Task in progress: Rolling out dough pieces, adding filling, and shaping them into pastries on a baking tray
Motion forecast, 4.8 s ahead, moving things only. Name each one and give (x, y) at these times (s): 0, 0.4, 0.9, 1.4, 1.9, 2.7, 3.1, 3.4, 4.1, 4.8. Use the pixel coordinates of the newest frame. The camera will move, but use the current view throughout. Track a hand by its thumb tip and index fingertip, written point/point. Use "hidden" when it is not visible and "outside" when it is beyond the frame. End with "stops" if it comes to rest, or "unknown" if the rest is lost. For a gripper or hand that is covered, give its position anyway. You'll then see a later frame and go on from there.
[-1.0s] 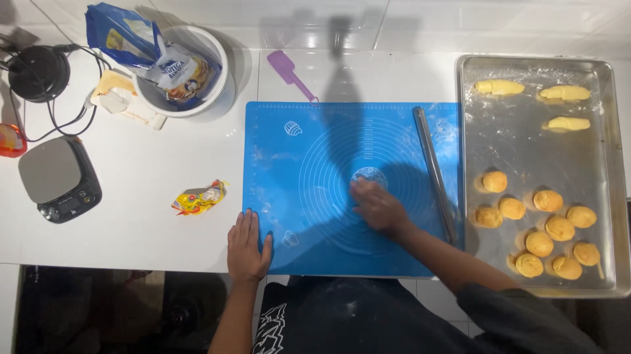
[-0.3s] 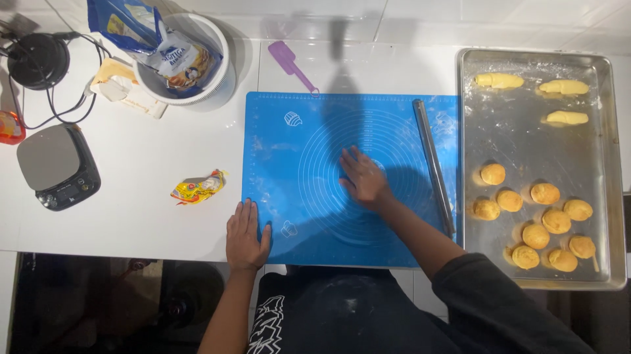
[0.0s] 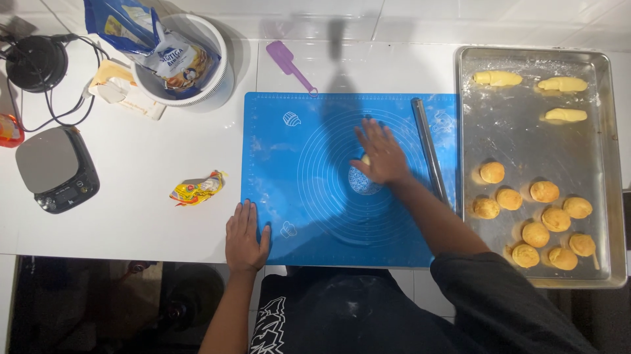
small pale yellow dough piece: (367, 159) hidden hidden hidden hidden (364, 174) (371, 174) (369, 175) (366, 170) (366, 170)
steel rolling pin: (432, 165) (432, 165) (432, 165) (432, 165) (432, 165) (432, 165) (429, 160) (430, 166) (382, 174) (371, 171)
left hand: (267, 225)/(254, 205) (267, 226)/(254, 205) (268, 225)/(254, 205) (267, 226)/(254, 205) (267, 227)/(254, 205) (266, 225)/(256, 205) (384, 198)/(365, 155) (372, 182)/(376, 168) (347, 167)/(330, 169) (344, 153)/(329, 132)
right hand: (348, 161)/(354, 126) (353, 157)/(354, 133) (338, 169)/(339, 149) (342, 201)/(340, 182) (353, 170)/(352, 153) (379, 174)/(393, 147) (428, 184)/(442, 176) (431, 196)/(439, 191) (397, 182)/(397, 170) (396, 160)/(407, 136)

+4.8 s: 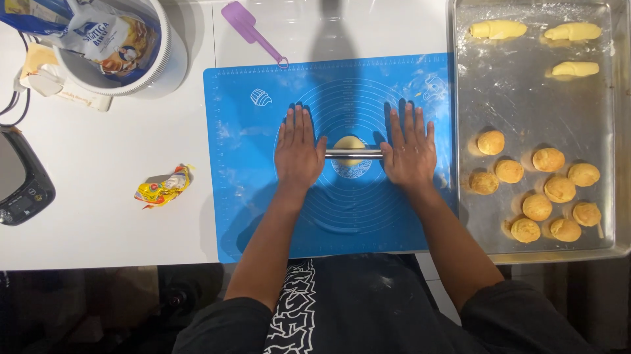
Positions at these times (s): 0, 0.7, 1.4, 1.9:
small pale yellow dough piece: (350, 150) (351, 114) (352, 142) (347, 138)
steel rolling pin: (355, 153) (355, 110) (356, 142) (354, 150)
left hand: (324, 136)/(305, 112) (328, 79)/(311, 48) (363, 141)/(354, 99) (370, 124)/(373, 83)
right hand: (382, 140)/(395, 110) (377, 81)/(393, 45) (370, 141)/(394, 106) (369, 139)/(386, 110)

